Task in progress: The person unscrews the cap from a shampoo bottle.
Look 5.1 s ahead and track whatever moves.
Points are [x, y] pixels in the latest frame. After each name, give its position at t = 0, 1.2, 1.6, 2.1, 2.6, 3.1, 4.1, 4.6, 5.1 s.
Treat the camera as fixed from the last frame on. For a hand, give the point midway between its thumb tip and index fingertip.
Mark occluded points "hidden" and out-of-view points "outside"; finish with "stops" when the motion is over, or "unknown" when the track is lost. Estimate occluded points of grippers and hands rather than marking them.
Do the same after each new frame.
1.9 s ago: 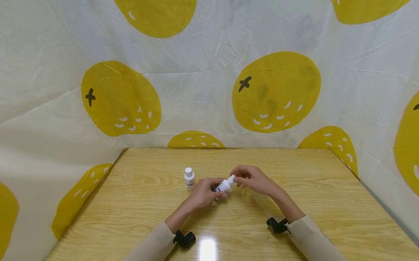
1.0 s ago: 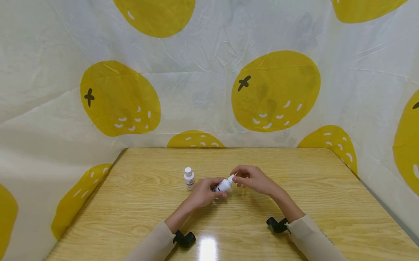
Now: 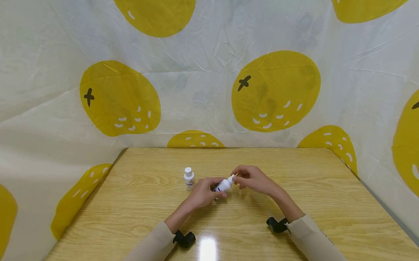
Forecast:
small white shampoo bottle: [223, 186] [223, 187] [223, 186] [222, 187] [223, 187] [223, 187] [221, 179] [226, 167] [223, 158]
white screw cap: [232, 178] [232, 179] [232, 178] [232, 178] [232, 179] [237, 176] [246, 171] stops
left hand: [233, 189] [233, 190] [233, 190] [233, 189] [232, 189] [232, 189] [229, 179] [233, 166] [229, 157]
right hand: [236, 179] [235, 180] [235, 180] [235, 179] [236, 180] [242, 176] [251, 172] stops

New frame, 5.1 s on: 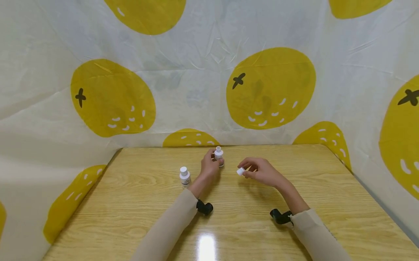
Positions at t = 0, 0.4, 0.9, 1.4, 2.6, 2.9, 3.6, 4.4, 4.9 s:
white screw cap: [241, 171] [240, 171] [240, 172] [239, 170] [235, 159] stops
left hand: [225, 155] [226, 154] [223, 156] [222, 166] [186, 183] [185, 179] [190, 179] stops
right hand: [245, 172] [245, 172] [245, 171] [244, 170] [238, 159] [238, 158] [237, 160] [242, 161] [244, 167]

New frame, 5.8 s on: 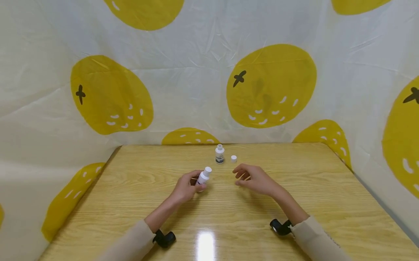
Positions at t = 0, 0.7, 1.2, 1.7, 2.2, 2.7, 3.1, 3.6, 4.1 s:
small white capped shampoo bottle: [204, 178] [213, 179] [217, 180] [218, 182] stops
left hand: [209, 180] [220, 181] [224, 182] [225, 183] stops
right hand: [239, 179] [228, 175] stops

